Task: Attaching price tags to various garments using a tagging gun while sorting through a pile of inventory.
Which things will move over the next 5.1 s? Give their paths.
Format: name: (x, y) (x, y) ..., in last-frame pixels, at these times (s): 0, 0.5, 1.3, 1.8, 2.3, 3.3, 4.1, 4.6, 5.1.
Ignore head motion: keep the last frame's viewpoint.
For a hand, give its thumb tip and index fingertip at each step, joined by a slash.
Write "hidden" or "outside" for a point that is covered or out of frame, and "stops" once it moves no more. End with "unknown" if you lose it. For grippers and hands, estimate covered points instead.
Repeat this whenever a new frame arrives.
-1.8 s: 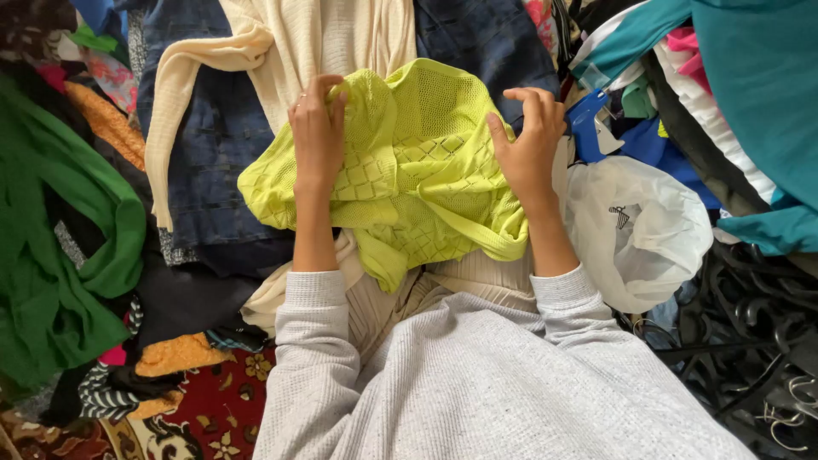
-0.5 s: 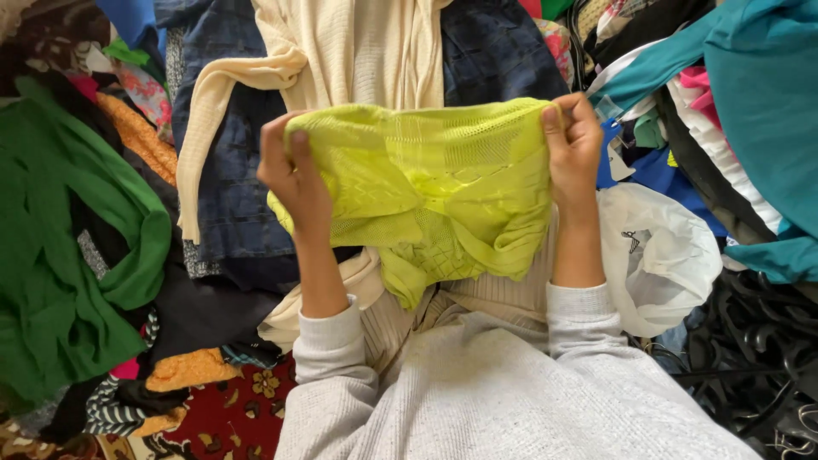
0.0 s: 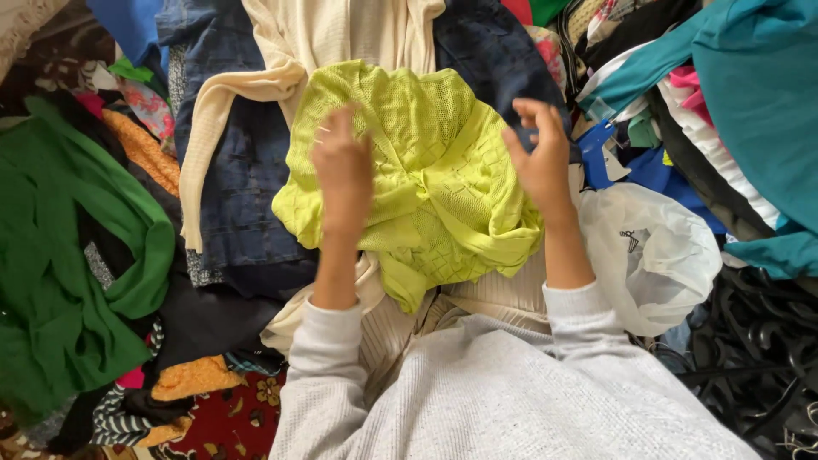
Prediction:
lime green knit cardigan: (415, 179) (404, 172) (415, 179) (413, 177) (415, 181) (424, 198) (427, 193) (426, 197) (425, 187)
left hand: (371, 137)/(356, 110) (428, 212)/(436, 208) (432, 188)/(417, 177) (403, 176)/(405, 178) (434, 189)/(422, 195) (441, 262)/(424, 270) (376, 124)/(364, 116) (379, 120)/(377, 120) (383, 78)/(378, 74)
right hand: (504, 129)/(517, 105) (512, 255)/(501, 211) (487, 148)/(501, 149) (547, 128)/(569, 130) (581, 152)/(579, 136) (552, 186)/(550, 168) (536, 115)/(544, 119) (531, 123)/(528, 115) (512, 105)/(513, 99)

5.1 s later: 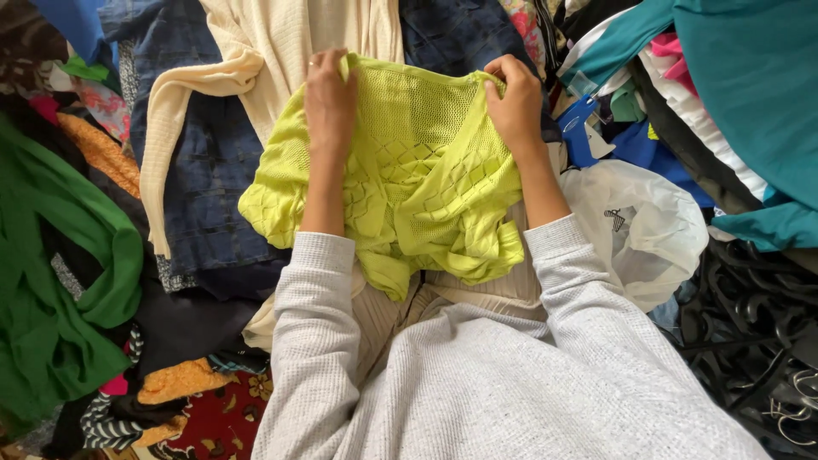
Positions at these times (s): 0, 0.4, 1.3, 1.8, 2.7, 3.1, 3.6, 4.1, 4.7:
left hand: (350, 58)/(345, 54) (393, 79)/(383, 60) (393, 80)/(381, 59) (381, 73)/(379, 71) (376, 75)/(371, 78) (367, 68)/(362, 71) (367, 68)/(362, 71) (369, 67)/(364, 75) (348, 65)/(351, 58)
right hand: (488, 80)/(488, 74) (415, 79)/(413, 76) (400, 51)/(407, 55) (387, 67)/(389, 70) (374, 59)/(381, 62) (369, 69)/(378, 68) (368, 70)/(376, 71) (368, 65)/(377, 65) (386, 36)/(388, 34)

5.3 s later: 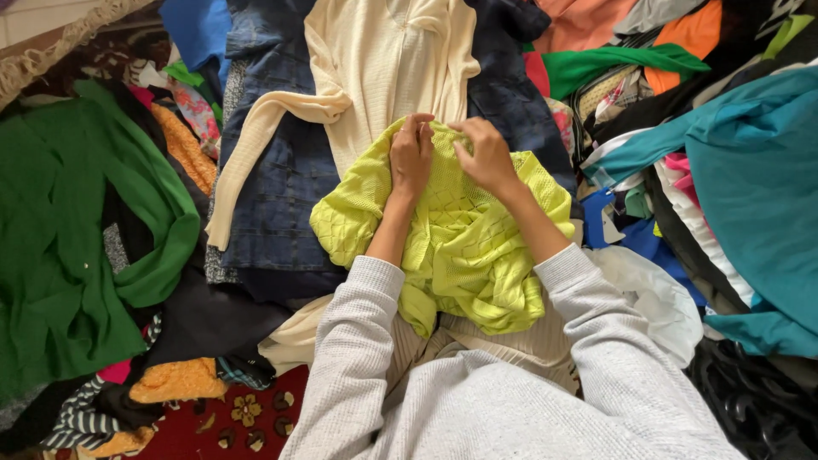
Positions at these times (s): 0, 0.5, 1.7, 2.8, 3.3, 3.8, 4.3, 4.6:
lime green knit cardigan: (447, 224) (448, 226) (475, 220) (460, 222) (454, 225) stops
black and white striped price tag: hidden hidden (626, 300) (655, 288) (485, 147) (469, 158) (470, 172) (473, 172)
left hand: (427, 125)/(433, 119) (441, 139)/(447, 136) (460, 142)/(465, 141) (436, 136)/(441, 118) (430, 137)/(431, 117) (429, 129)/(430, 113) (445, 133)/(442, 125) (462, 146)/(462, 123)
right hand: (455, 144)/(447, 126) (483, 203)/(479, 172) (623, 311)/(632, 309) (669, 290)/(669, 286) (492, 160)/(500, 160) (477, 167)/(481, 161) (485, 171)/(498, 158) (488, 163)/(491, 156)

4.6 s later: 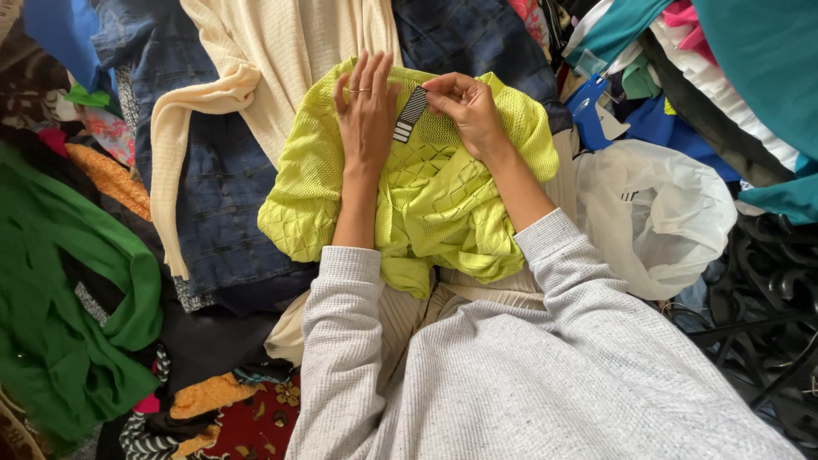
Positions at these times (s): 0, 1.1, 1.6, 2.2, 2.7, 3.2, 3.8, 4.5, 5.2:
lime green knit cardigan: (412, 179) (409, 183) (412, 181) (414, 182) (410, 184) (400, 186) stops
black and white striped price tag: (410, 114) (406, 115) (406, 114) (402, 115) (400, 113) (402, 115) (402, 116) (405, 123) (404, 133)
blue tagging gun: (587, 109) (587, 109) (587, 109) (587, 109) (588, 94) (510, 92) (452, 129) (450, 130) (444, 129)
left hand: (396, 82)/(385, 53) (411, 96)/(404, 93) (413, 97)/(406, 90) (408, 97)/(400, 98) (404, 95)/(394, 91) (406, 97)/(396, 92) (406, 96)/(396, 92) (412, 106)/(400, 101) (413, 110)/(405, 109)
right hand: (425, 97)/(426, 88) (416, 97)/(415, 86) (418, 92)/(419, 92) (590, 115)/(606, 76) (566, 115)/(605, 89) (484, 115)/(471, 71) (430, 118)/(421, 123) (437, 114)/(415, 123) (424, 108)/(424, 129)

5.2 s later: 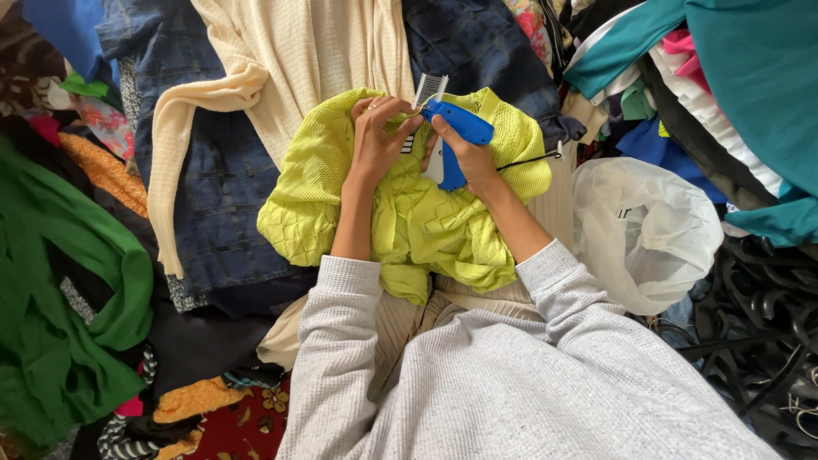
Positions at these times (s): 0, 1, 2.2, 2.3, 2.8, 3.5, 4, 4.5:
black and white striped price tag: (410, 138) (394, 116) (414, 118) stops
blue tagging gun: (454, 137) (464, 132) (503, 122) (563, 117) (620, 150) (633, 168) stops
left hand: (423, 116)/(415, 115) (390, 92)/(390, 84) (397, 97)/(384, 68) (391, 91)/(383, 65) (384, 88)/(380, 67) (355, 74)/(373, 74) (359, 68)/(373, 66) (315, 189)/(269, 172)
right hand: (434, 114)/(432, 136) (434, 147)/(438, 136) (493, 131)/(482, 114) (551, 125)/(538, 107) (596, 160)/(637, 152) (364, 355)/(375, 343) outside/(429, 459) (495, 141)/(539, 105)

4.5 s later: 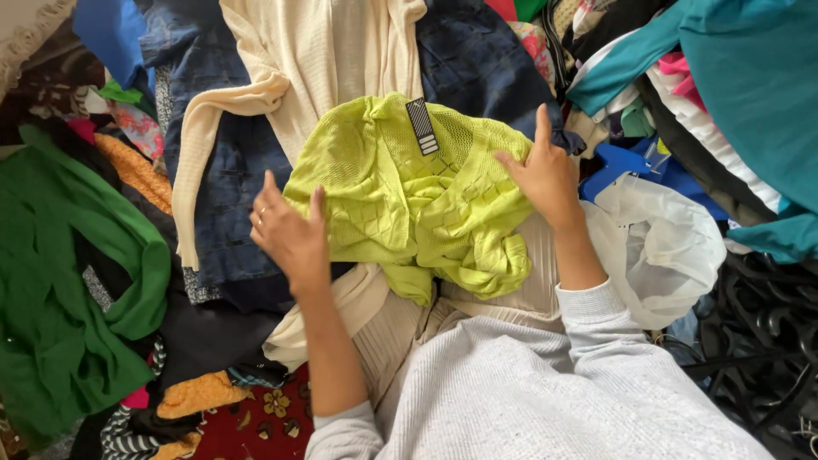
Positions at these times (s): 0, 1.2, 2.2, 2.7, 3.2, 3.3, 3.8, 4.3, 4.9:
lime green knit cardigan: (412, 192) (363, 57) (370, 75) (349, 62) stops
dark green cardigan: (70, 281) (70, 281) (70, 281) (70, 281) (73, 301) (77, 307) (260, 280) (347, 214) (485, 206)
left hand: (325, 190)/(283, 172) outside (286, 197)/(289, 189) (108, 354)/(83, 364) (108, 382)/(129, 377) (156, 365)/(178, 365) (447, 420)/(438, 403) (194, 330)/(156, 335) (351, 332)/(363, 294)
right hand: (494, 151)/(535, 119) outside (411, 154)/(401, 138) (264, 237)/(244, 238) (216, 294)/(207, 301) (222, 284)/(210, 289) (270, 244)/(262, 228) (481, 119)/(472, 105) (684, 129)/(708, 79)

